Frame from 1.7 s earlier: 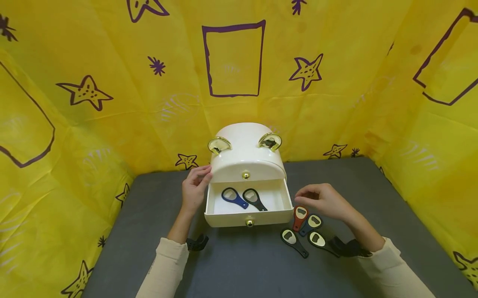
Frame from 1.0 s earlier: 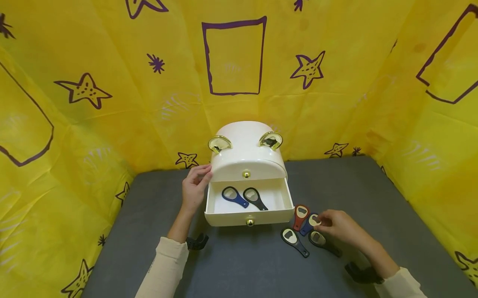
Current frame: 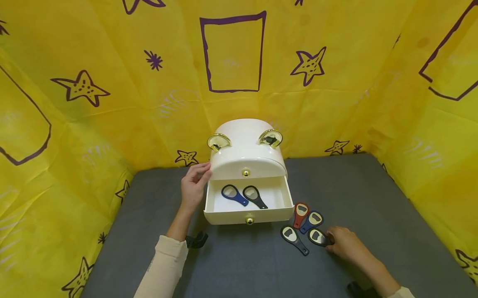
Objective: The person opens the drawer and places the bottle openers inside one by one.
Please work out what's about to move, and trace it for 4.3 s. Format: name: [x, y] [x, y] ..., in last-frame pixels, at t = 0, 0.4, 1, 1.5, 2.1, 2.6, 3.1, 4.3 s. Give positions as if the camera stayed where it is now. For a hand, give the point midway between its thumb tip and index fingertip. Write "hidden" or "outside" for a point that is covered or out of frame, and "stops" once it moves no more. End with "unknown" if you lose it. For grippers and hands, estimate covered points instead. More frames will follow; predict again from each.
black bottle opener: [321, 239] [321, 239] [322, 234] [322, 216] [317, 193] [305, 180] [290, 178] [273, 190]
right hand: [329, 250] [329, 250] [327, 243] [327, 225] [323, 201] [311, 188] [296, 185] [279, 197]

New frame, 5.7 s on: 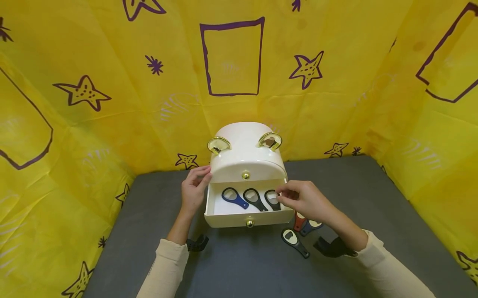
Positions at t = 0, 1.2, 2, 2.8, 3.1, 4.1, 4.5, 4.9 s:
cream middle drawer with gold knob: [249, 208] [249, 208] [249, 207] [248, 193] [247, 188] stops
right hand: [275, 200] [248, 246] [243, 233] [242, 207] [241, 198] [250, 203] [246, 207] [244, 209]

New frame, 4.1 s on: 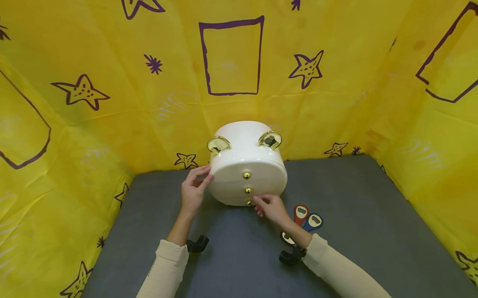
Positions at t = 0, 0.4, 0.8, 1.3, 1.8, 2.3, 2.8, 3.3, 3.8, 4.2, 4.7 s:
cream curved bottom drawer with gold knob: [248, 201] [248, 202] [248, 201] [249, 208] [251, 218] stops
right hand: [250, 202] [246, 207] [244, 209] [246, 224] [249, 240] [247, 241] [247, 241] [247, 240] [265, 245] [290, 236] [310, 228]

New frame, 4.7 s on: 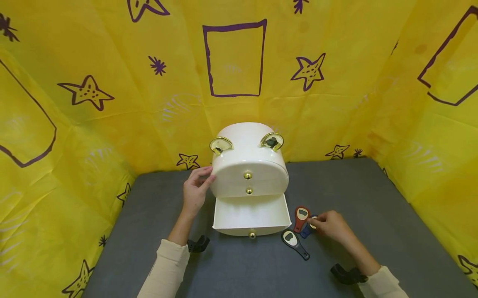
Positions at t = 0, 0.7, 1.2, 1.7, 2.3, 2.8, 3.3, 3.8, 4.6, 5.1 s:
blue bottle opener: [309, 227] [311, 225] [312, 223] [320, 214] [321, 213] [319, 212] [318, 205] [315, 200] [305, 196] [289, 202]
right hand: [311, 229] [313, 232] [313, 230] [326, 226] [324, 224] [324, 220] [322, 214] [319, 209] [308, 204] [295, 209]

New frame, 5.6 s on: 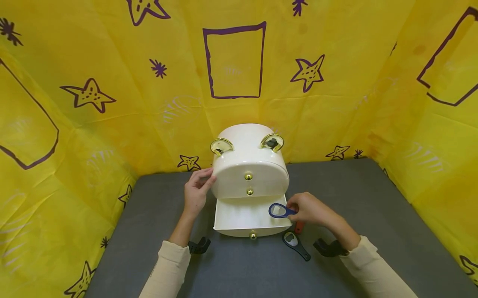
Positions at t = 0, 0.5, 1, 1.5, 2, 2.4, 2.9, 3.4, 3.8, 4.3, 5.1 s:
blue bottle opener: [282, 211] [279, 211] [244, 220] stops
red bottle opener: [299, 227] [299, 227] [299, 227] [299, 227] [301, 219] [301, 217] [307, 213] [307, 212] [307, 211] [306, 213] [307, 208]
right hand: [287, 217] [286, 216] [291, 212] [301, 213] [301, 224] [300, 228] [310, 225] [314, 225] [313, 223] [311, 223] [312, 217]

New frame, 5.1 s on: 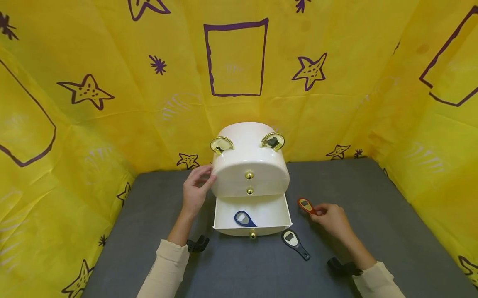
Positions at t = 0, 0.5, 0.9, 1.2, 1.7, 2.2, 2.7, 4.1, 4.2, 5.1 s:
red bottle opener: [308, 208] [306, 208] [299, 208] [291, 209] [283, 209] [280, 210] [254, 216] stops
right hand: [312, 216] [311, 217] [305, 216] [297, 217] [289, 216] [286, 216] [283, 214] [297, 251] stops

